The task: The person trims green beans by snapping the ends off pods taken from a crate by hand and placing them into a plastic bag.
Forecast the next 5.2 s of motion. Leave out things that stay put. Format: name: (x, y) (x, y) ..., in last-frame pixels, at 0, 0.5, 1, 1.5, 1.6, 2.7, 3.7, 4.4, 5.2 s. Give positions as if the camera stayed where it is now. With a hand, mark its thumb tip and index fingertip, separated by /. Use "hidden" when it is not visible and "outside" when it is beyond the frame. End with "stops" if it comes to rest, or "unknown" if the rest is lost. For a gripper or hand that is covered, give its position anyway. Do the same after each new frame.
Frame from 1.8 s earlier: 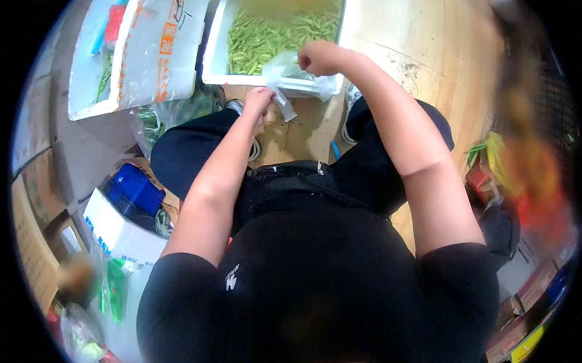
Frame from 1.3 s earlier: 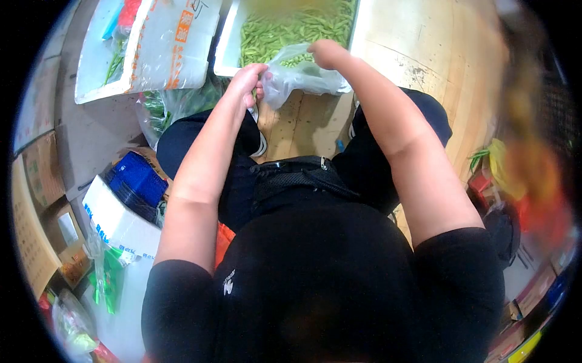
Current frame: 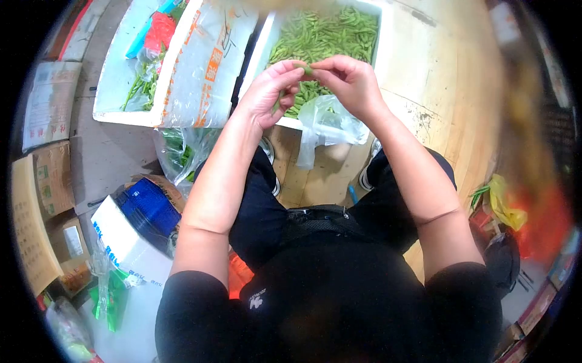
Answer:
green bean pod: (307, 69) (311, 77) (302, 68) (315, 67) (315, 68) (313, 73) (311, 69) (312, 80) (333, 63)
left hand: (301, 70)/(302, 67) (303, 70)/(308, 75) (295, 66)/(299, 63) (313, 75)/(312, 64) (314, 79)/(314, 67) (316, 82)/(314, 76) (302, 70)/(308, 73) (307, 78)/(310, 80) (304, 75)/(308, 76)
right hand: (316, 75)/(314, 68) (321, 78)/(322, 76) (315, 77)/(315, 69) (320, 71)/(316, 64) (320, 71)/(315, 64) (322, 69)/(311, 67) (320, 71)/(313, 60) (319, 80)/(312, 71) (336, 60)/(333, 57)

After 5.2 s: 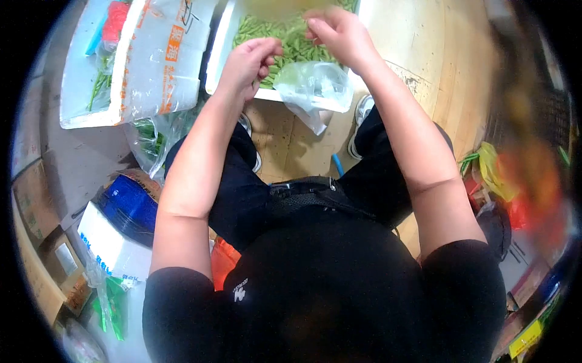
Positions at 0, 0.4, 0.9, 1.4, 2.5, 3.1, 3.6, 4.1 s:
clear plastic bag: (314, 88) (318, 87) (311, 88) (301, 90) (314, 98) stops
green bean pod: hidden hidden hidden hidden (278, 46) (283, 63) (276, 50) (289, 35)
left hand: (275, 41)/(279, 42) (311, 96)/(292, 100) (290, 100)/(290, 103) (276, 85)/(276, 91) (268, 51)/(273, 43) (282, 64)/(282, 78) (272, 50)/(277, 64) (265, 36)/(279, 37)
right hand: (312, 22)/(308, 18) (326, 14)/(323, 16) (332, 69)/(326, 71) (318, 65)/(307, 61) (289, 46)/(285, 40) (291, 66)/(296, 65) (281, 55)/(286, 55) (293, 7)/(282, 11)

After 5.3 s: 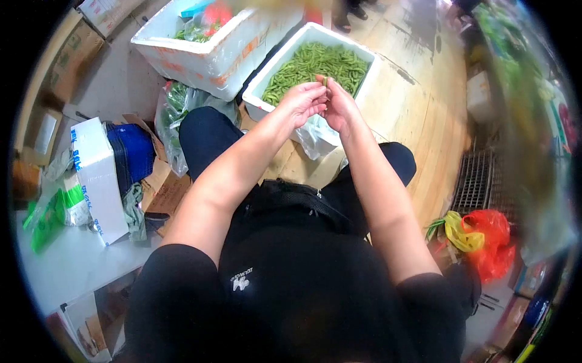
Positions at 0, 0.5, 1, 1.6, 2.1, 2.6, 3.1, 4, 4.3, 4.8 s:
green bean pod: (325, 83) (314, 95) (315, 99) (298, 96) (291, 105) (300, 102) (301, 103) (307, 101) stops
left hand: (324, 87)/(327, 87) (316, 103)/(317, 100) (318, 104)/(317, 103) (298, 102)/(296, 95) (293, 110)/(293, 108) (299, 109)/(301, 106) (302, 108)/(300, 107) (299, 100)/(304, 104) (304, 103)/(304, 105) (306, 99)/(307, 101)
right hand: (330, 79)/(317, 77) (319, 92)/(313, 90) (319, 96)/(312, 93) (305, 93)/(301, 91) (297, 102)/(293, 100) (304, 102)/(300, 100) (307, 100)/(301, 98) (311, 102)/(307, 92) (309, 109)/(306, 96) (314, 101)/(310, 95)

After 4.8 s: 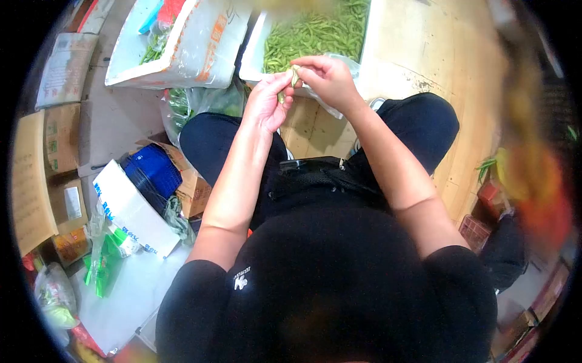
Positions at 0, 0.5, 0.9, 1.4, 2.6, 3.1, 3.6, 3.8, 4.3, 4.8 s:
clear plastic bag: (338, 80) (338, 80) (338, 80) (336, 76) (331, 74) (319, 87) stops
green bean pod: (295, 76) (308, 97) (309, 111) (184, 35) hidden hidden hidden hidden hidden hidden
green bean pod: hidden hidden hidden hidden hidden (280, 75) (277, 71) (278, 73) (291, 61) (277, 35)
left hand: (288, 72)/(292, 73) (307, 97)/(307, 103) (310, 110)/(307, 115) (178, 32)/(185, 36) (297, 74)/(297, 78) (254, 54)/(279, 51) (247, 54)/(271, 47) (262, 61)/(276, 52) (281, 63)/(282, 60) (271, 41)/(270, 35)
right hand: (298, 72)/(293, 64) (312, 89)/(306, 90) (323, 92)/(320, 90) (343, 67)/(345, 61) (355, 73)/(370, 59) (332, 68)/(332, 60) (288, 79)/(288, 66) (290, 77)/(289, 70) (303, 62)/(302, 58) (309, 43)/(304, 45)

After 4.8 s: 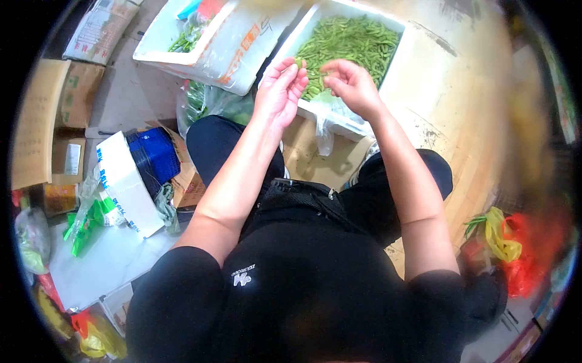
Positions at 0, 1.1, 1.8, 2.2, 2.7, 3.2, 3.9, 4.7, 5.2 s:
green bean pod: (299, 63) (320, 81) (289, 83) hidden hidden hidden hidden hidden (124, 169)
left hand: (292, 68)/(293, 62) (321, 87)/(319, 80) (289, 90)/(290, 84) (231, 125)/(238, 123) (249, 141)/(248, 140) (264, 127)/(264, 124) (271, 125)/(274, 122) (266, 131)/(265, 127) (131, 176)/(129, 173)
right hand: (326, 78)/(321, 78) (327, 81)/(320, 75) (291, 81)/(289, 78) (243, 127)/(240, 124) (254, 137)/(250, 136) (266, 124)/(263, 123) (275, 118)/(272, 115) (272, 122)/(272, 124) (123, 168)/(125, 167)

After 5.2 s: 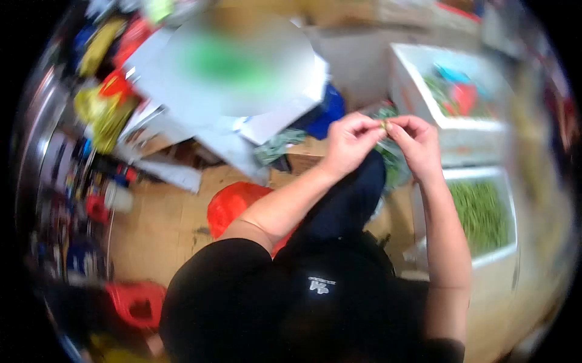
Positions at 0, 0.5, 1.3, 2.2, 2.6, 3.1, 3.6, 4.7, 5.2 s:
green bean pod: (383, 123) (227, 106) hidden (457, 171) (480, 218) (481, 230) (481, 231) (474, 227) (470, 221)
left hand: (378, 132)/(379, 128) (224, 109)/(224, 111) (406, 192)/(407, 189) (452, 177)/(456, 168) (475, 220)/(479, 217) (477, 232)/(480, 226) (479, 232)/(480, 230) (473, 232)/(473, 230) (469, 226)/(469, 225)
right hand: (390, 126)/(387, 125) (318, 159)/(311, 153) (343, 243)/(346, 220) (464, 188)/(465, 177) (484, 224)/(485, 218) (482, 233)/(484, 231) (483, 235)/(482, 230) (478, 234)/(481, 226) (472, 228)/(474, 221)

